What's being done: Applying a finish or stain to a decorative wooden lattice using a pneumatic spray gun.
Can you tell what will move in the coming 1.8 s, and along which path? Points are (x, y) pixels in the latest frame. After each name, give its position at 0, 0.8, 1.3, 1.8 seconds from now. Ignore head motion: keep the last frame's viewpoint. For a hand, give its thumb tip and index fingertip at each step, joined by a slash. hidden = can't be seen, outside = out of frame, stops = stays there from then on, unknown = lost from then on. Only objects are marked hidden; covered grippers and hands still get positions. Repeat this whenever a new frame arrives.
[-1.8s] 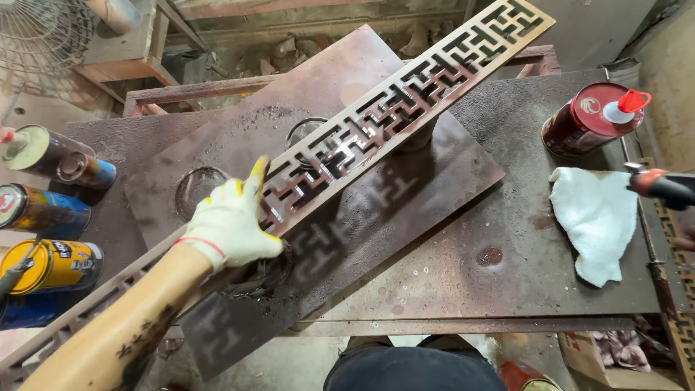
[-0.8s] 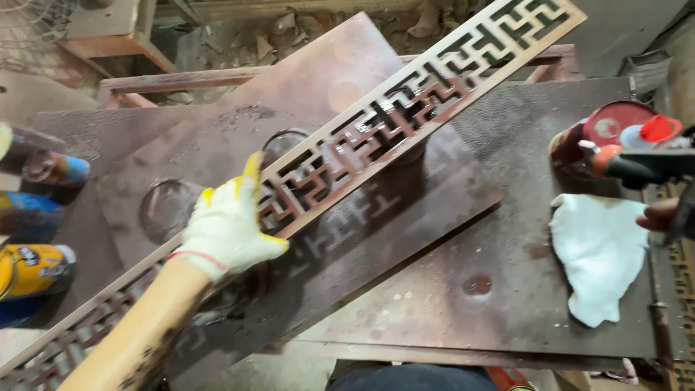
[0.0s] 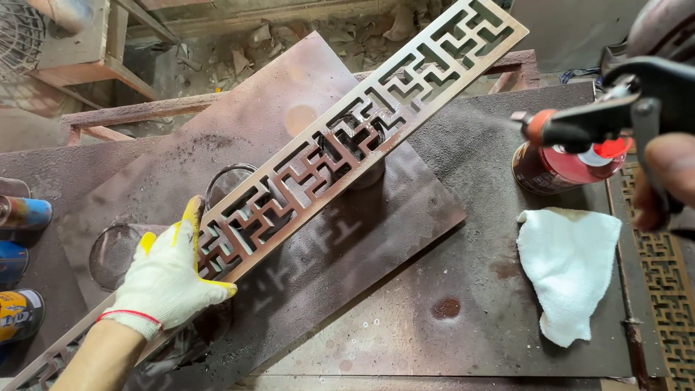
long wooden lattice panel: (241, 228) (260, 222) (258, 220) (249, 225)
pneumatic spray gun: hidden outside outside (510, 87)
left hand: (225, 292)/(190, 199) (239, 286)/(206, 199) stops

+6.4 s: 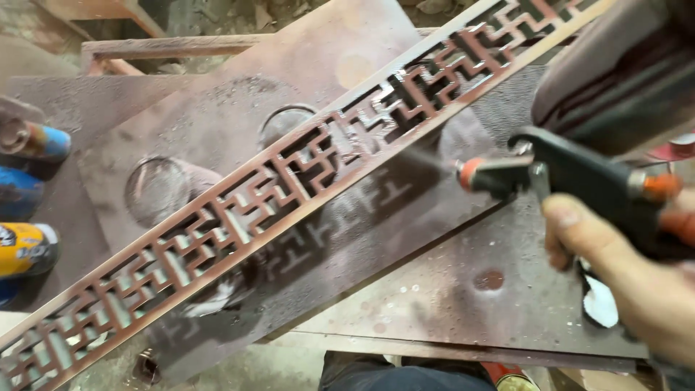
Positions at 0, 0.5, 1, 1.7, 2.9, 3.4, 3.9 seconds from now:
pneumatic spray gun: (581, 179) (679, 89) outside outside outside outside outside
right hand: (564, 206)/(565, 251) (657, 120)/(638, 136) (689, 86)/(680, 115) outside outside outside outside

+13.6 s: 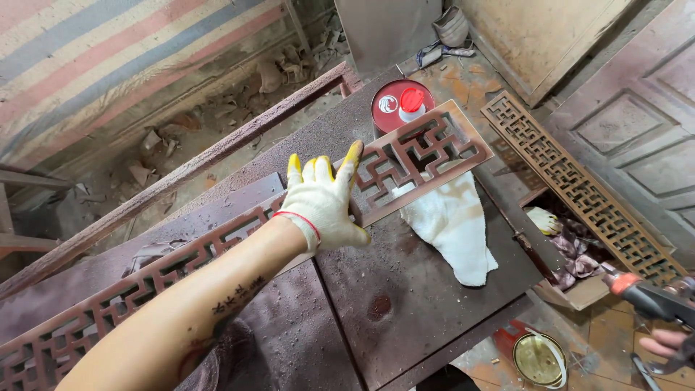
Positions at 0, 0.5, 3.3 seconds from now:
long wooden lattice panel: (190, 272) (188, 250) outside
left hand: (364, 241)/(356, 142) (353, 201)/(341, 96) outside

